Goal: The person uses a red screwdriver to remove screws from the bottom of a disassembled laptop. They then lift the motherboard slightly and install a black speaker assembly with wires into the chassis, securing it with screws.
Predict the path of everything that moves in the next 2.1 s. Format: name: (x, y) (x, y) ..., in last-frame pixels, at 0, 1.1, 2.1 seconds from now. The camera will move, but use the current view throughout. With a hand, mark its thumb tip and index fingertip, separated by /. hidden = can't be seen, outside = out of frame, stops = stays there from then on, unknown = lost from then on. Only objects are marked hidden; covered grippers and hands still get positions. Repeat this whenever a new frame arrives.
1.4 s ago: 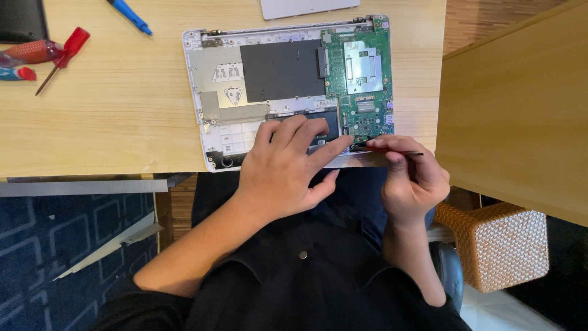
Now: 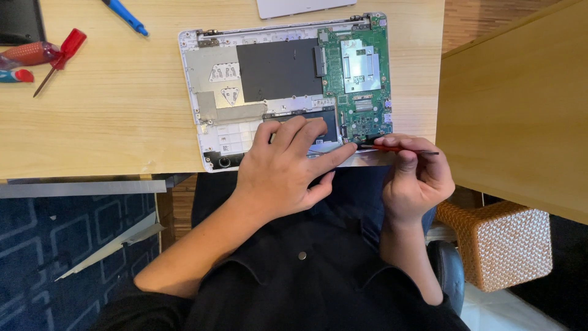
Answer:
thin red and black screwdriver: (398, 149) (385, 186) hidden
right hand: (406, 149)/(402, 146) (372, 155)/(364, 148) (364, 161)/(357, 148)

